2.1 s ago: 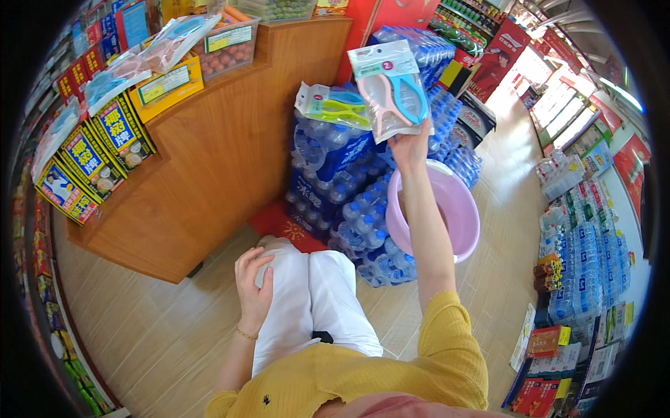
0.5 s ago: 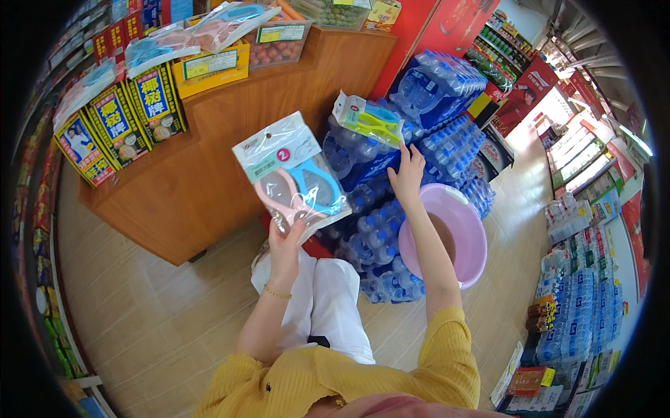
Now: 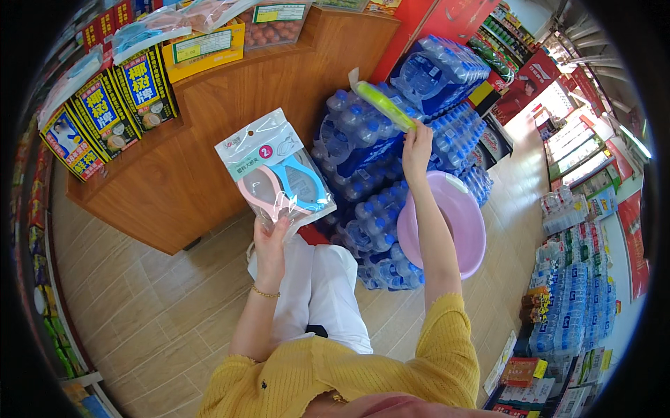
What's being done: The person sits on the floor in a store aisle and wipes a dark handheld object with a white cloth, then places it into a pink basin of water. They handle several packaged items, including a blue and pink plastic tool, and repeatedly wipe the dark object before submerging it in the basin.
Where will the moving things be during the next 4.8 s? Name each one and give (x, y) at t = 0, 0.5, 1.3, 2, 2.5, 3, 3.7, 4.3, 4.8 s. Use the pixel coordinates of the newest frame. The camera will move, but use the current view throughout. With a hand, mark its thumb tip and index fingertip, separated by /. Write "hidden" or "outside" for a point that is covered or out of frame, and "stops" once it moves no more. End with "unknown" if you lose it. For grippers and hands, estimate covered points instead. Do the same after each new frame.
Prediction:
pack of pink and blue clips: (274, 173) (289, 175) (282, 174) (276, 177) (261, 174) (258, 173) (281, 178) (247, 172) (255, 170)
pack of green and blue clips: (383, 103) (411, 104) (344, 162) (334, 189) (320, 179) (318, 178) (342, 192) (312, 180) (317, 131)
left hand: (284, 219)/(277, 205) (297, 227)/(288, 209) (312, 221)/(305, 194) (314, 223)/(313, 204) (297, 214)/(304, 198) (300, 216)/(303, 197) (317, 222)/(315, 204) (291, 220)/(290, 197) (291, 212)/(289, 188)
right hand: (413, 129)/(412, 122) (449, 152)/(431, 150) (408, 196)/(385, 200) (361, 215)/(377, 166) (349, 267)/(351, 241) (370, 210)/(369, 187) (318, 223)/(317, 185) (366, 212)/(365, 194) (393, 163)/(384, 153)

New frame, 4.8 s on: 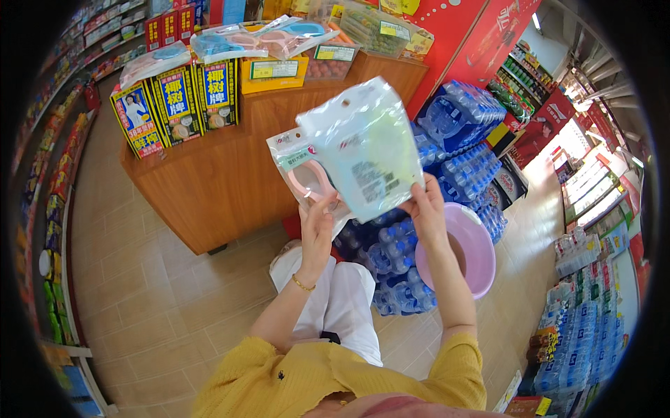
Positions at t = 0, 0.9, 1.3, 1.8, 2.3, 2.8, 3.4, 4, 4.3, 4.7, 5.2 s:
pack of pink and blue clips: (306, 178) (325, 190) (324, 182) (321, 140) (376, 5) (348, 30) stops
pack of green and blue clips: (363, 149) (401, 13) (393, 17) (397, 17) (397, 17) (397, 17) (397, 17) hidden hidden hidden hidden
dark red and black cloth: (446, 267) (446, 267) (446, 267) (446, 267) (446, 267) (446, 267) (446, 267) (424, 266) (427, 267) (444, 246) (442, 255)
left hand: (333, 214)/(332, 196) (326, 237)/(331, 227) (321, 232)/(328, 219) (334, 197)/(336, 175) (341, 205)/(342, 181) (326, 232)/(331, 216) (411, 267)/(421, 262) (433, 245)/(431, 243) (428, 253)/(429, 247) (431, 258)/(434, 248) (453, 239)/(447, 244)
right hand: (416, 183)/(410, 176) (437, 30)/(429, 31) (430, 31)/(421, 36) (374, 172)/(362, 170) (405, 31)/(417, 23) (374, 45)/(395, 31) (448, 263)/(450, 257) (421, 266)/(426, 255) (429, 262)/(427, 259) (453, 247)/(456, 245) (438, 250)/(434, 249)

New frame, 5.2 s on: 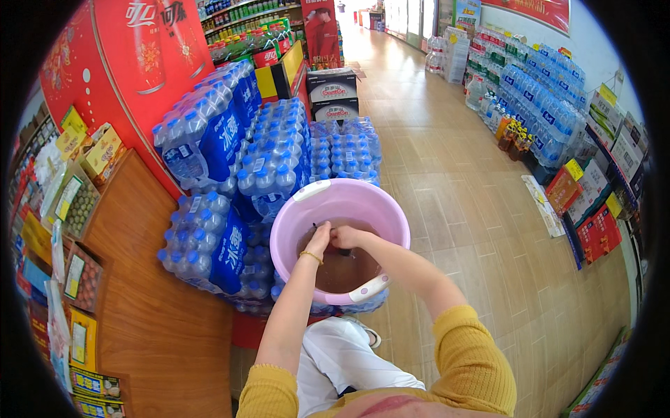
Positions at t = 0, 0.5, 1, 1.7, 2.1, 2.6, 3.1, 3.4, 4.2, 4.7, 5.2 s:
dark red and black cloth: (337, 245) (321, 231) (330, 239) (332, 247) (326, 243) (325, 233) (322, 246) (324, 248) (322, 218) (320, 220) (327, 233)
left hand: (328, 221)/(333, 224) (320, 218)/(329, 219) (323, 218)/(331, 225) (336, 262)/(329, 259) (322, 263)/(318, 255) (320, 242)/(315, 243) (311, 229)/(312, 232) (309, 226)/(312, 228) (299, 213)/(325, 224) (308, 208)/(324, 213) (312, 205)/(329, 220)
right hand: (331, 242)/(329, 242) (306, 235)/(321, 234) (330, 206)/(336, 212) (339, 256)/(331, 244) (338, 264)/(328, 238) (328, 271)/(318, 238) (330, 242)/(327, 237) (327, 252)/(325, 246) (315, 218)/(318, 214) (315, 208)/(314, 205) (309, 214)/(305, 221)

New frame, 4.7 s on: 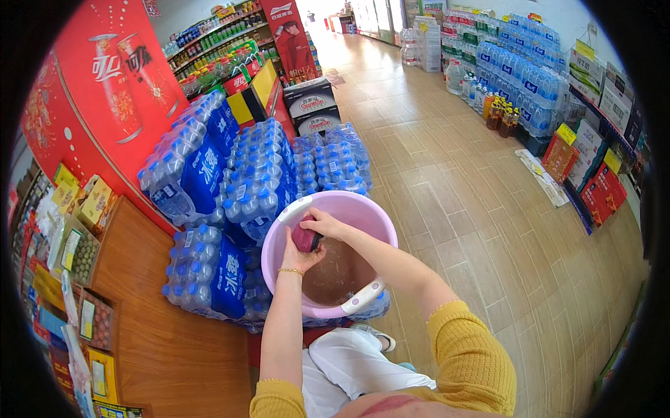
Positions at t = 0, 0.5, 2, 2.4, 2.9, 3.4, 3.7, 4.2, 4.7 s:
dark red and black cloth: (306, 236) (315, 247) hidden (297, 228) (313, 248) (320, 242) (321, 248) (326, 244) (305, 227)
left hand: (294, 226)/(311, 227) (297, 223)/(318, 233) (322, 246)/(316, 244) (307, 229)/(306, 228) (315, 234)/(324, 246) (334, 249)/(327, 251) (329, 258)/(323, 255) (319, 246)/(318, 243) (317, 235)/(313, 238)
right hand: (300, 224)/(300, 221) (296, 231)/(295, 238) (300, 220)/(305, 224) (311, 216)/(297, 198) (323, 241)/(296, 233) (322, 237)/(320, 233) (322, 242)/(323, 241) (330, 246)/(329, 244) (318, 230)/(307, 206)

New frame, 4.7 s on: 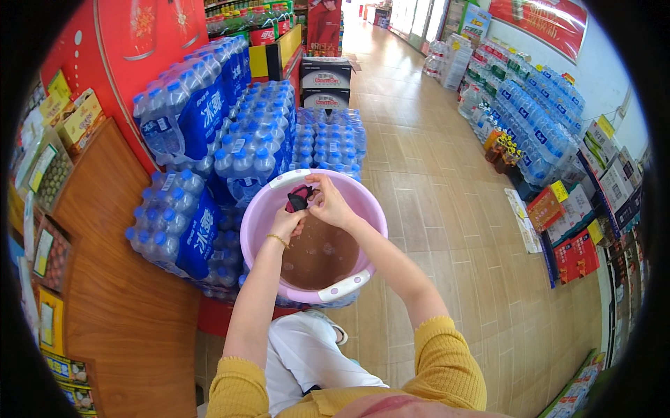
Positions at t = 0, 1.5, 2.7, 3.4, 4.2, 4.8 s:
dark red and black cloth: (299, 200) (306, 207) (303, 217) (303, 217) (305, 221) (307, 221)
left hand: (309, 211)/(303, 213) (316, 211)/(306, 204) (305, 200)/(310, 212) (305, 202)/(312, 214) (315, 218)/(309, 228) (321, 226)/(319, 222)
right hand: (312, 206)/(308, 179) (314, 205)/(308, 196) (314, 216)/(292, 189) (308, 218)/(294, 190) (308, 220)/(297, 206) (312, 217)/(307, 208)

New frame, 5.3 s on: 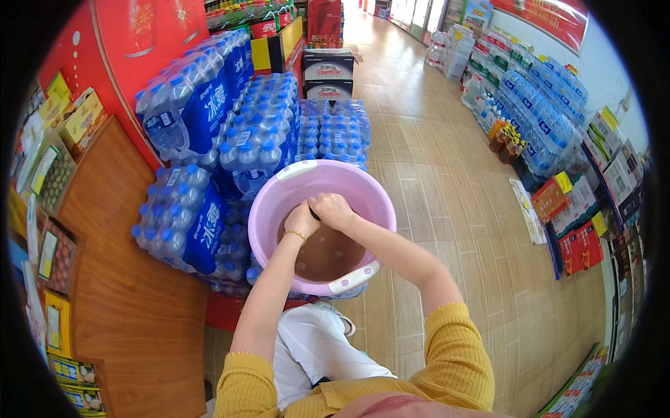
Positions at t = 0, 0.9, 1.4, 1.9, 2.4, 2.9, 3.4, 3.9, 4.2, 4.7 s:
dark red and black cloth: (314, 213) (325, 205) (312, 192) (313, 199) (317, 206) (317, 199) (321, 194) (322, 197) (328, 201) (321, 203)
left hand: (318, 213)/(315, 206) (317, 205)/(318, 199) (320, 198)/(313, 193) (319, 197)/(324, 206) (322, 208)/(318, 206) (319, 205)/(316, 205) (329, 200)/(318, 196) (317, 185)/(335, 193) (334, 203)/(332, 210) (329, 208)/(323, 210)
right hand: (318, 207)/(317, 204) (326, 207)/(324, 197) (317, 194)/(312, 183) (305, 178)/(293, 163) (315, 178)/(304, 174) (326, 177)/(320, 174) (321, 168)/(319, 171) (316, 172)/(304, 155) (316, 169)/(306, 158) (323, 170)/(315, 170)

